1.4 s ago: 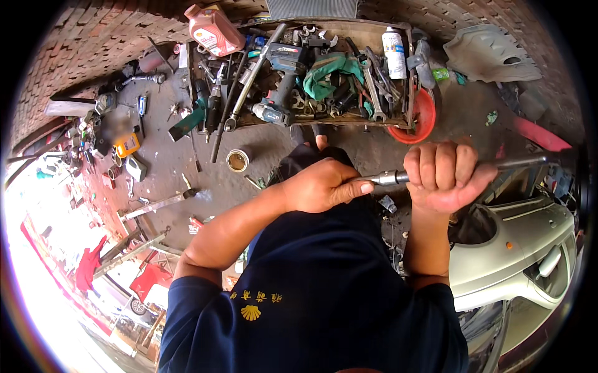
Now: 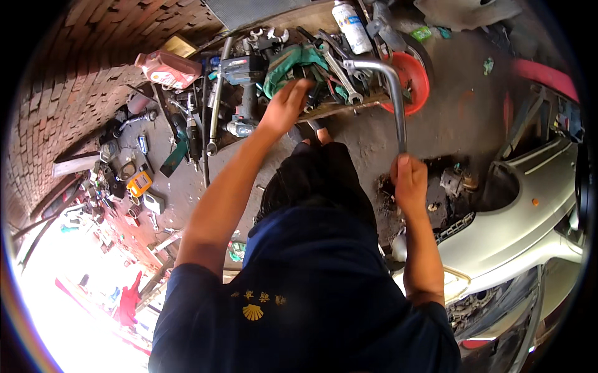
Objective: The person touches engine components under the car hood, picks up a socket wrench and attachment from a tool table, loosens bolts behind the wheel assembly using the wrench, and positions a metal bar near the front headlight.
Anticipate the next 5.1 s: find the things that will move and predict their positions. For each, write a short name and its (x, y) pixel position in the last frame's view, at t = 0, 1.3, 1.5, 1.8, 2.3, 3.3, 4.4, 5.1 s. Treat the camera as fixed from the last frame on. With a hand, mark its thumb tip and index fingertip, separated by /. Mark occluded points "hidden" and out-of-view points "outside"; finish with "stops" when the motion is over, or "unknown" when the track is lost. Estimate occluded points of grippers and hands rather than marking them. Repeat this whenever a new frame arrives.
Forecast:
L-shaped telescopic socket wrench: (402, 145) (386, 153) (389, 155) (389, 154) (393, 153) (359, 105) (240, 205) (238, 221)
cordless impact wrench: (246, 91) (246, 91) (246, 91) (246, 91) (246, 91) (246, 91) (246, 91) (263, 80)
left hand: (304, 82)/(309, 86) (313, 130)/(314, 126) (295, 129)/(294, 126) (331, 100)/(327, 87) (315, 133)/(306, 114) (350, 169)/(337, 124) (246, 207)/(254, 219) (245, 220)/(253, 230)
right hand: (397, 156)/(395, 177) (386, 159)/(389, 180) (390, 160)/(392, 180) (390, 160)/(391, 179) (394, 160)/(396, 179) (355, 118)/(342, 127) (270, 130)/(263, 109) (313, 103)/(285, 86)

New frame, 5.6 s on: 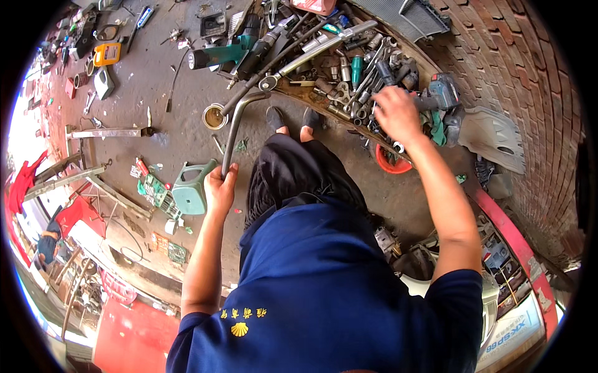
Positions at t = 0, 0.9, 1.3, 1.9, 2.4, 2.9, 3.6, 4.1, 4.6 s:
L-shaped telescopic socket wrench: (227, 162) (235, 164) (246, 146) (289, 100) (289, 100) (268, 136) (202, 271) (190, 322) (191, 335)
deep steel socket: hidden (362, 104) (373, 116) (330, 126) (331, 123) (353, 125) (151, 255) (158, 330) (170, 346)
cordless impact wrench: (428, 99) (441, 108) (441, 108) (441, 108) (441, 108) (441, 108) hidden hidden hidden
left hand: (235, 164)/(231, 181) (243, 168)/(238, 185) (259, 150)/(252, 165) (317, 133)/(315, 114) (318, 132)/(314, 107) (273, 152)/(273, 153) (216, 262)/(229, 259) (198, 316)/(209, 308) (194, 325)/(197, 319)
right hand: (376, 109)/(378, 97) (372, 106)/(377, 97) (389, 127)/(399, 101) (350, 140)/(359, 116) (346, 142)/(361, 121) (353, 138)/(342, 116) (156, 264)/(141, 243) (165, 334)/(154, 325) (163, 348)/(175, 346)

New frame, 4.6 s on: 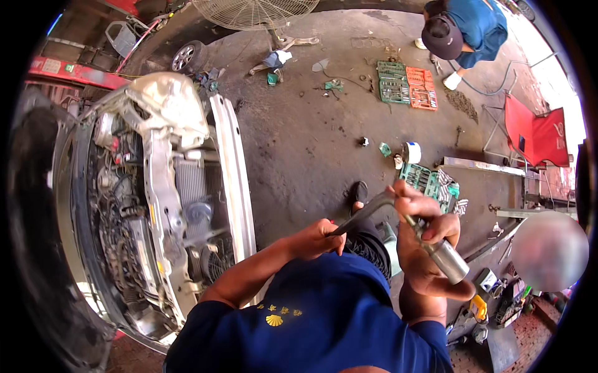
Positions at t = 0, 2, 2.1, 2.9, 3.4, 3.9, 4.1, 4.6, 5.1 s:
L-shaped telescopic socket wrench: (348, 226) (153, 58) (154, 64) (159, 94) (169, 101) (174, 100) (172, 98) (161, 95) (163, 97)
deep steel socket: (447, 260) (139, 84) (142, 90) (150, 117) hidden hidden hidden hidden hidden
left hand: (344, 242)/(336, 255) (127, 63)/(130, 60) (129, 68)/(132, 66) (152, 108)/(154, 112) (167, 112)/(168, 114) (176, 83)/(181, 84) (175, 78)/(179, 81) (162, 74)/(156, 78) (164, 82)/(165, 80)
right hand: (472, 298)/(424, 243) (176, 51)/(178, 49) (177, 52)/(177, 50) (161, 82)/(168, 77) (167, 90)/(176, 84) (171, 89)/(175, 91) (166, 88)/(173, 85) stops

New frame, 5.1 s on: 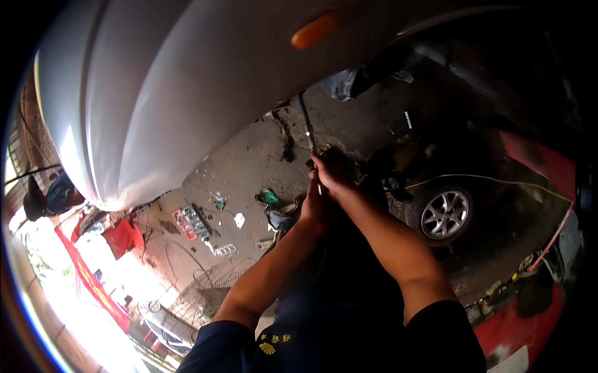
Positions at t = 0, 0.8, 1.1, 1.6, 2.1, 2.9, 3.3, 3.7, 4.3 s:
L-shaped telescopic socket wrench: (310, 135) (305, 135) (302, 127) (316, 127) (304, 129) (335, 133) (332, 140) (338, 152) (339, 155)
deep steel socket: hidden hidden hidden hidden (261, 69) (304, 63) (297, 67) (310, 78) (311, 84)
left hand: (312, 174)/(341, 175) (305, 170)/(319, 200) (284, 140)/(298, 147) (295, 110)/(298, 104) (262, 89)/(264, 76) (255, 69)/(258, 61) (245, 62)/(247, 56) stops
right hand: (310, 154)/(308, 166) (298, 136)/(294, 154) (300, 137)/(300, 138) (315, 136)/(312, 145) (308, 136)/(310, 150) (335, 138)/(333, 156) (333, 148)/(327, 157) (335, 163)/(332, 164) (339, 161)/(338, 173)

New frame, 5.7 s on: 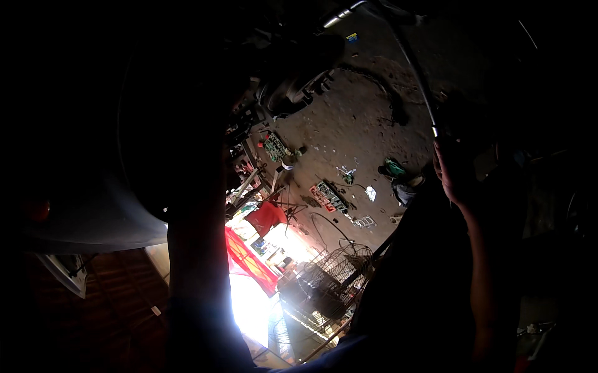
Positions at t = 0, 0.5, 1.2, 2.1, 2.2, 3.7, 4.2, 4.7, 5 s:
L-shaped telescopic socket wrench: (435, 129) (418, 140) (413, 111) (348, 84) (349, 80) (347, 94) (363, 97) (380, 93) (382, 89)
deep steel socket: (335, 20) (311, 30) (346, 51) (293, 23) (297, 17) hidden hidden hidden hidden
left hand: (245, 63)/(245, 53) (237, 63)/(236, 47) (440, 180)/(441, 177) (355, 115)/(352, 122) (354, 111)/(352, 119) (355, 123)/(356, 133) (373, 129)/(380, 144) (395, 137)/(406, 143) (402, 136)/(412, 139)
right hand: (434, 142)/(441, 162) (429, 159)/(430, 162) (412, 105)/(427, 134) (319, 32)/(320, 28) (322, 31)/(323, 26) (308, 19)/(306, 18) (314, 21)/(310, 19) (308, 17)/(303, 15) (308, 9)/(305, 14)

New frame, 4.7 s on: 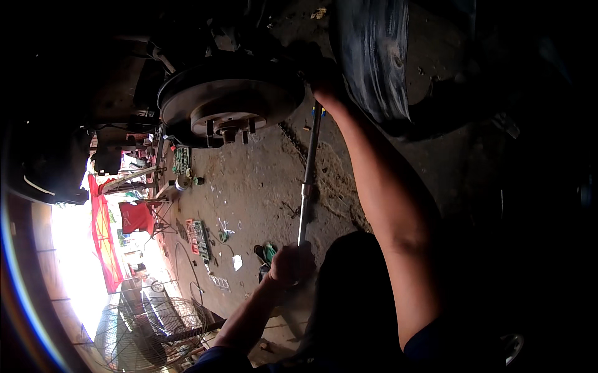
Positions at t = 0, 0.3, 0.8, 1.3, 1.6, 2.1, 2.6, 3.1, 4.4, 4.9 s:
L-shaped telescopic socket wrench: (306, 188) (311, 186) (326, 181) (312, 182) (316, 188) (391, 179) (359, 168) (377, 158) (342, 178) (388, 156)
deep steel socket: hidden hidden hidden hidden hidden (347, 88) (288, 47) hidden hidden hidden
brake disc and wheel hub assembly: (230, 103) (230, 103) (230, 103) (227, 105) (223, 105) (254, 104) (232, 102) stops
left hand: (291, 242)/(299, 254) (300, 245)/(309, 255) (310, 252)/(323, 244) (164, 136)/(175, 126) (168, 140)/(178, 131) (186, 140)/(195, 138) (262, 154)/(267, 151) (303, 63)/(311, 64) (288, 70)/(302, 72) (295, 60)/(306, 58)
right hand: (302, 57)/(299, 53) (309, 51)/(302, 55) (325, 220)/(308, 235) (316, 231)/(309, 262) (318, 238)/(313, 273) (396, 228)/(399, 266) (393, 228)/(401, 273) (408, 216)/(427, 249) (349, 258)/(345, 253) (425, 226)/(432, 228)

